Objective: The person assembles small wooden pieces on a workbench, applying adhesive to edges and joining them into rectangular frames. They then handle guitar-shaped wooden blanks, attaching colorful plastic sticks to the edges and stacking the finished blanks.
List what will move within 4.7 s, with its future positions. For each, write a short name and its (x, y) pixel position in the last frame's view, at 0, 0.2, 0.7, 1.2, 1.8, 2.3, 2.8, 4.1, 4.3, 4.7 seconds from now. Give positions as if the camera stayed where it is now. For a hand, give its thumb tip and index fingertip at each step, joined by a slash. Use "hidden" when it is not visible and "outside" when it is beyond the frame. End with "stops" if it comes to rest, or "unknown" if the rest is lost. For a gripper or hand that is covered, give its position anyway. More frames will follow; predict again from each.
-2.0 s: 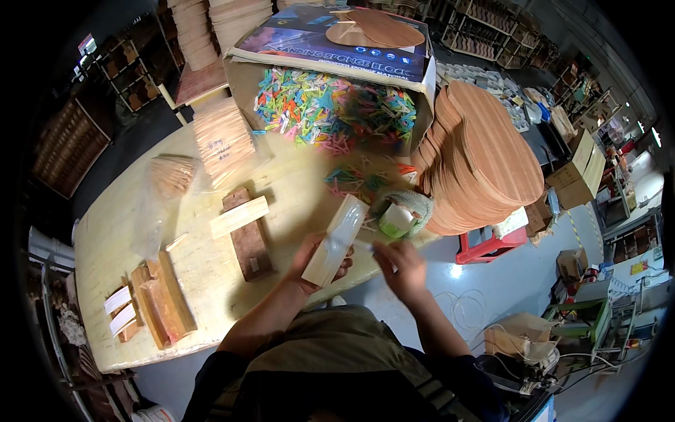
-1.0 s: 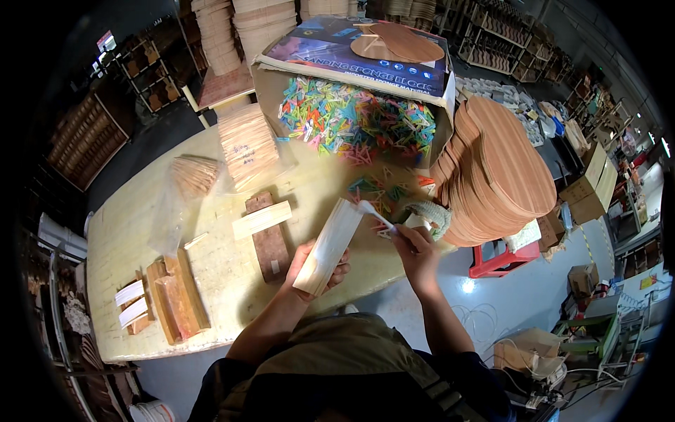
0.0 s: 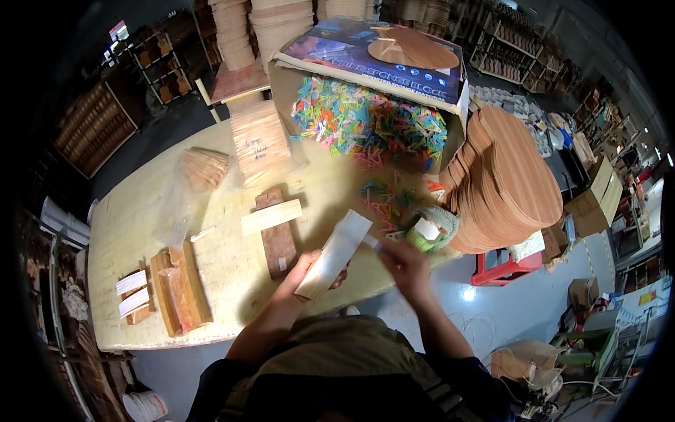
bundle of pale wooden strips: (333, 254) (325, 250) (316, 235) (318, 238) (309, 234) (307, 242) (298, 247) (178, 279) (167, 282) (168, 275)
glue toothbrush: (384, 251) (392, 231) (341, 287) (353, 250) (324, 292) (345, 266) (362, 215) (364, 249) (376, 247) (377, 254)
left hand: (319, 250)/(343, 258) (314, 245)/(338, 253) (301, 231)/(330, 234) (302, 234)/(329, 231) (298, 229)/(321, 228) (295, 238)/(316, 239) (286, 242)/(310, 244) (175, 288)/(177, 269) (167, 293)/(165, 278) (179, 288)/(175, 282)
right hand: (385, 252)/(387, 241) (397, 248)/(399, 237) (362, 285)/(359, 278) (363, 265)/(362, 256) (344, 285)/(339, 277) (352, 264)/(348, 255) (366, 237)/(366, 226) (370, 266)/(369, 252) (376, 265)/(375, 254) (379, 271)/(378, 259)

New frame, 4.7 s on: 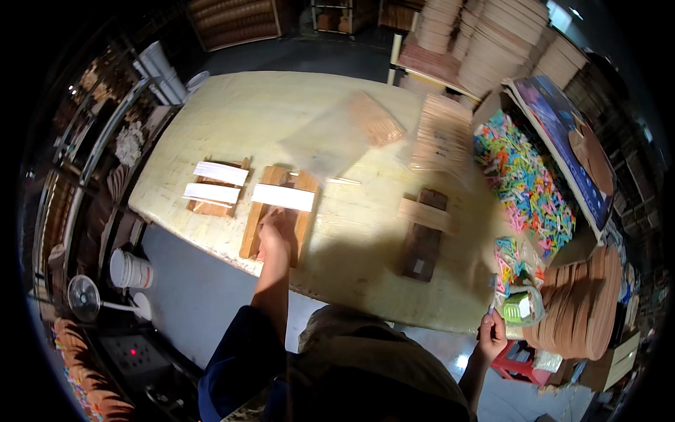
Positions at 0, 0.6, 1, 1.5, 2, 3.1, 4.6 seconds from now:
bundle of pale wooden strips: (425, 215) (431, 215) (445, 215) (476, 283) (494, 292) (486, 287) (487, 287)
glue toothbrush: (493, 304) (500, 323) (523, 327) (517, 322) (492, 321) (489, 319) (518, 314)
left hand: (278, 213)/(275, 204) (414, 218)/(425, 204) (429, 224)/(427, 212) (474, 272)/(475, 285) (495, 279)/(498, 301) (486, 273)/(492, 295) (469, 300)/(475, 277)
right hand: (486, 318)/(490, 308) (492, 336)/(495, 328) (518, 339)/(523, 334) (518, 326)/(518, 324) (498, 335)/(504, 328) (494, 330)/(501, 324) (513, 325)/(515, 319)

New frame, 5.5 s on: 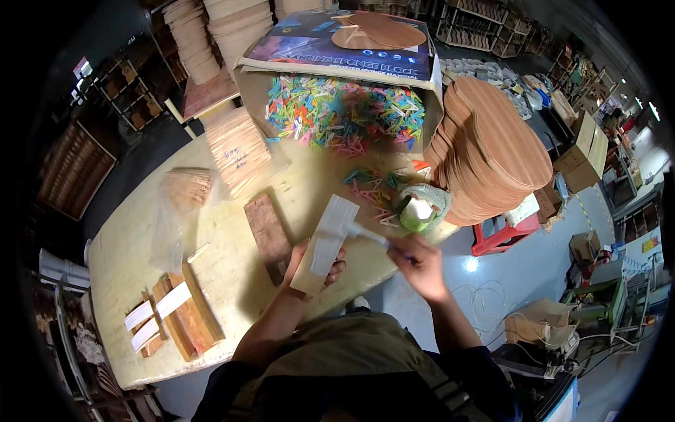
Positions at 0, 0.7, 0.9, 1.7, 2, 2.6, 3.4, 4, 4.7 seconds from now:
bundle of pale wooden strips: (325, 245) (326, 243) (322, 243) (321, 236) (318, 233) (311, 237) (297, 250) (281, 249) (250, 259)
glue toothbrush: (382, 241) (431, 225) (422, 226) (361, 244) (354, 256) (342, 265) (355, 217) (318, 259) (374, 234)
left hand: (314, 241)/(342, 248) (317, 237)/(338, 243) (313, 236)/(337, 240) (304, 230)/(333, 230) (301, 229)/(331, 228) (295, 233)/(324, 232) (282, 246)/(312, 242) (264, 245)/(293, 240) (234, 263)/(260, 250)
right hand: (395, 249)/(395, 238) (433, 229)/(435, 224) (427, 234)/(425, 232) (373, 263)/(372, 253) (363, 263)/(362, 254) (353, 270)/(350, 262) (364, 234)/(365, 225) (327, 263)/(323, 255) (369, 244)/(374, 242)

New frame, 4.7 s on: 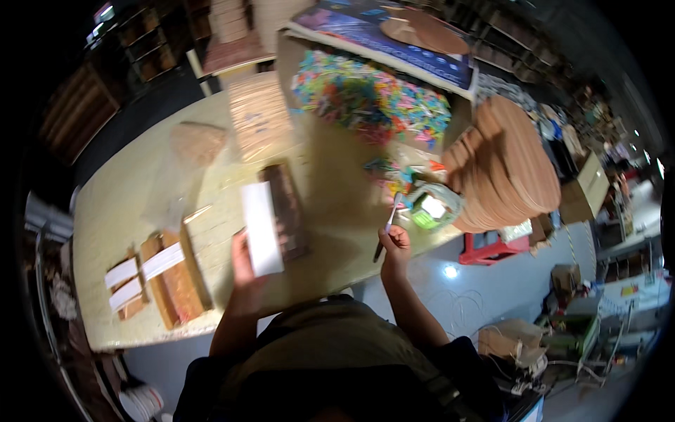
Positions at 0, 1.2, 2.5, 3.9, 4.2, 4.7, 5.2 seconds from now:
bundle of pale wooden strips: (262, 228) (173, 288) stops
guitar-shaped wooden blank: (524, 153) (524, 153) (524, 153) (291, 223) stops
small pile of colorful clothespins: (389, 177) (389, 177) (389, 177) (389, 177) (389, 173) (374, 164) (364, 169)
left hand: (243, 229)/(273, 220) (183, 306)/(180, 300) (460, 242)/(471, 208) (265, 244)/(262, 240) (248, 255)/(233, 248) (242, 279)/(231, 269) (236, 292)/(223, 282)
right hand: (382, 233)/(386, 232) (431, 257)/(437, 255) (528, 237)/(524, 236) (342, 230)/(344, 219) (371, 196)/(400, 181) (354, 170)/(383, 162) (385, 171)/(398, 156)

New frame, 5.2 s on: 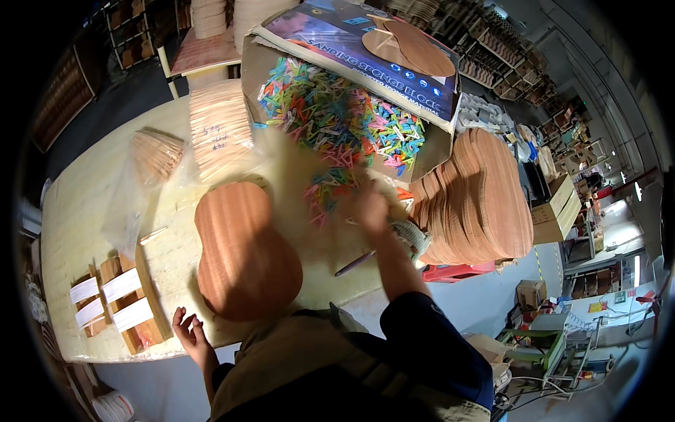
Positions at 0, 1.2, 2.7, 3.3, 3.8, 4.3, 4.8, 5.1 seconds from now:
left hand: (193, 319)/(180, 308) (203, 317)/(194, 306) (138, 321)/(140, 318) (139, 303)/(140, 303) (247, 235)/(246, 236) (250, 237)/(250, 237) stops
right hand: (352, 197)/(367, 182) (364, 181)/(367, 182) (330, 230)/(322, 224) (325, 219)/(325, 217) (303, 218)/(303, 215) (296, 221)/(295, 221) (294, 201)/(290, 192) (202, 211)/(201, 212)

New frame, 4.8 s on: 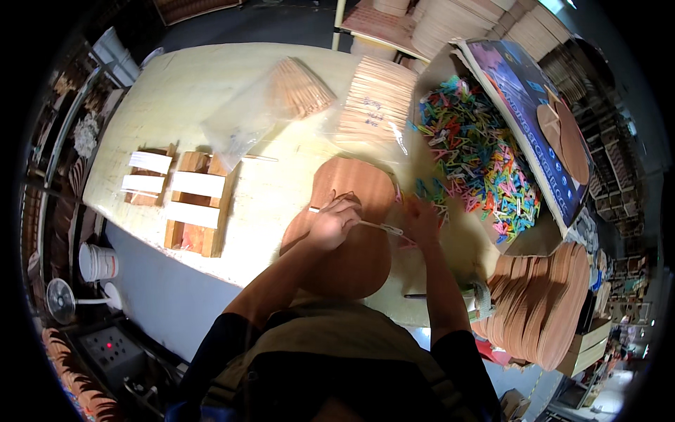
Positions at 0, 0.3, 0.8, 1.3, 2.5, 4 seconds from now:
thin wooden brace strip: hidden hidden hidden hidden (132, 190) (334, 248)
light pink clothespin: hidden (328, 187) (298, 203) stops
left hand: (355, 222)/(355, 221) (356, 221)/(356, 218) (352, 224)/(355, 220) (348, 217)/(351, 214) (139, 193)/(140, 194) (325, 245)/(325, 245)
right hand: (405, 209)/(405, 200) (324, 171)/(321, 170) (309, 185)/(309, 184) (393, 227)/(395, 215) (450, 276)/(445, 277) (406, 256)/(412, 255)

